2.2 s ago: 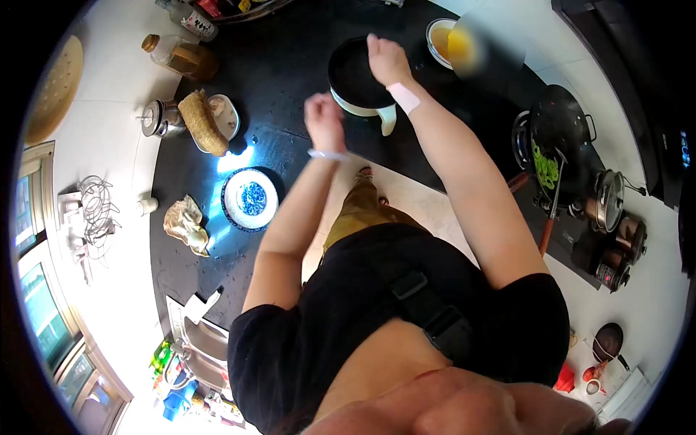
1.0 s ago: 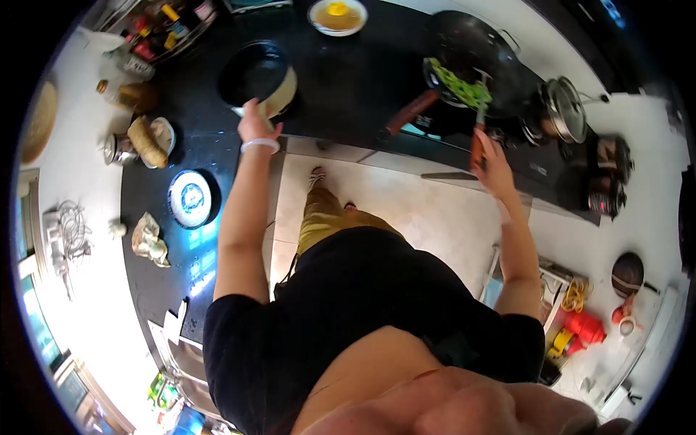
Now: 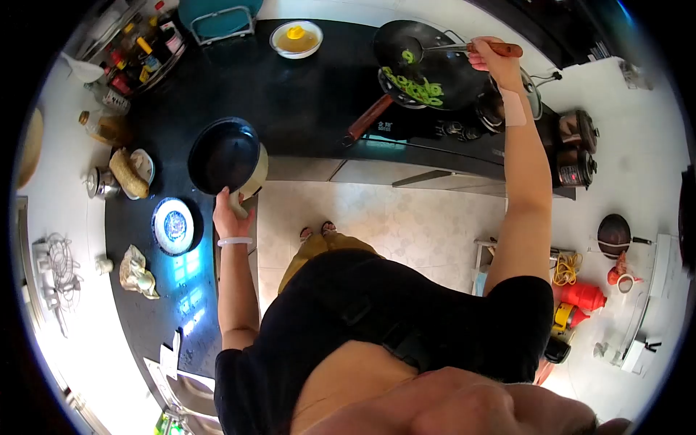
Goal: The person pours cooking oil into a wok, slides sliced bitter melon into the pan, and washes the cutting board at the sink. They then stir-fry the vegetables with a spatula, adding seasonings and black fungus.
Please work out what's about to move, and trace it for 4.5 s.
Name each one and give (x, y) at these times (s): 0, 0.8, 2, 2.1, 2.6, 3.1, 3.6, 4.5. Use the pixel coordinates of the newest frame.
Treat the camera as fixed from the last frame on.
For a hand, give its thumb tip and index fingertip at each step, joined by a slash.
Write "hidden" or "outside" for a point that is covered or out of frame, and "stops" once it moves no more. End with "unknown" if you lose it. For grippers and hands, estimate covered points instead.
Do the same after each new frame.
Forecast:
cream pot with black interior: (228, 159) (172, 237) (160, 400) (158, 400) (128, 349) (128, 321) (131, 310) (131, 310)
metal spatula with wooden handle: (459, 48) hidden hidden hidden hidden (423, 98) (454, 72) (471, 38)
left hand: (225, 188)/(231, 189) (182, 262)/(193, 256) (175, 401)/(175, 400) (174, 402)/(174, 400) (141, 353)/(141, 347) (144, 315)/(145, 329) (217, 216)/(210, 213) (283, 144)/(283, 142)
right hand: (476, 44)/(473, 45) (422, 79)/(421, 68) (397, 88)/(401, 81) (398, 89)/(400, 81) (411, 97)/(416, 88) (431, 111)/(428, 101) (455, 90)/(456, 79) (478, 29)/(473, 31)

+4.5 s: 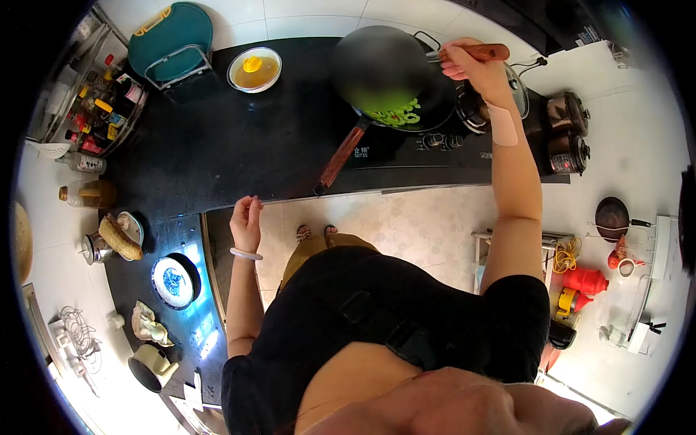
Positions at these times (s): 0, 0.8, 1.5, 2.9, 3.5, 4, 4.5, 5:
metal spatula with wooden handle: (444, 54) (469, 80) (479, 76) (465, 82) (458, 76) (432, 56) (436, 118) (484, 88)
sliced green bitter melon: (393, 111) (393, 112) (387, 105) (390, 76) (379, 74) (376, 88) (390, 82) (395, 67)
left hand: (256, 203)/(257, 199) (275, 203)/(272, 200) (271, 205)/(269, 203) (282, 204)/(280, 201) (278, 207)/(276, 206) (279, 210)/(277, 208) (284, 206)/(282, 204) (280, 212)/(278, 211)
right hand: (451, 47)/(446, 48) (488, 70)/(483, 74) (492, 60)/(490, 67) (494, 76)/(484, 79) (482, 84)/(477, 76) (451, 65)/(445, 57) (455, 134)/(448, 124) (506, 81)/(504, 83)

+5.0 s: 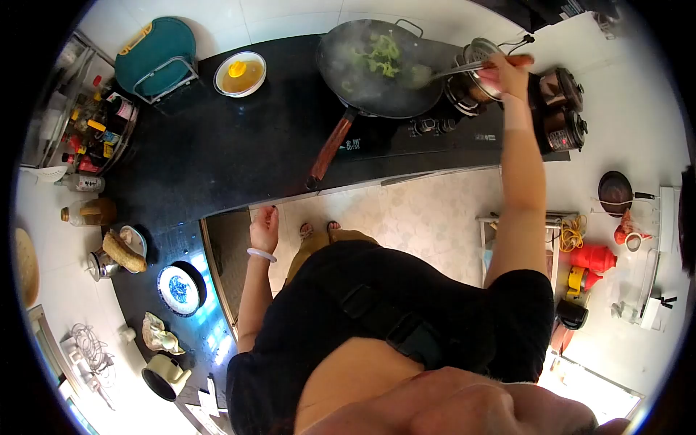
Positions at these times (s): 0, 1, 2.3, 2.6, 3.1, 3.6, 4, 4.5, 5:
metal spatula with wooden handle: (468, 67) (417, 89) (425, 45) (407, 86) (424, 83) (414, 105) (409, 104) (420, 122) (457, 64)
sliced green bitter melon: (377, 57) (370, 88) (360, 81) (366, 89) (378, 65) (383, 77) (387, 82) (391, 83) (375, 76)
right hand: (490, 57)/(488, 60) (448, 105)/(437, 99) (437, 56)/(435, 49) (443, 103)/(434, 101) (435, 108)/(430, 102) (425, 130)/(423, 124) (430, 132)/(428, 126) (435, 141)/(434, 136) (470, 38)/(467, 47)

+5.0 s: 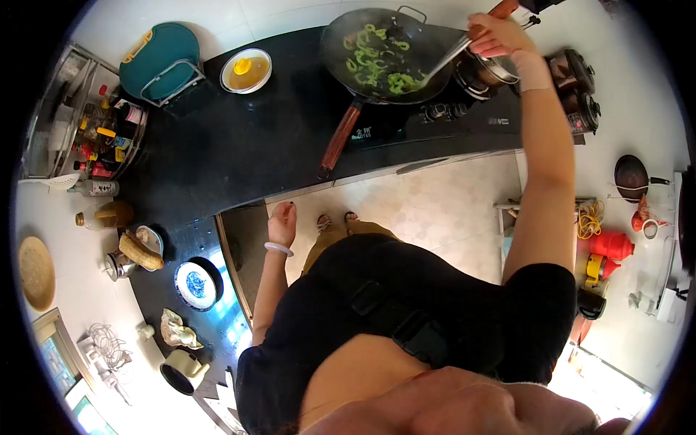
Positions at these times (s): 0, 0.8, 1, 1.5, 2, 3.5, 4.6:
metal spatula with wooden handle: (460, 46) (461, 41) (446, 43) (459, 45) (447, 26) (439, 46) (419, 76)
sliced green bitter melon: (378, 62) (379, 59) (380, 57) (373, 57) (367, 60) (362, 48) (368, 62)
right hand: (470, 18)/(470, 27) (463, 15)/(467, 19) (455, 24)/(456, 28) (483, 36)/(480, 36) (461, 26)/(458, 21) (468, 49)/(464, 46) (440, 91)/(438, 86)

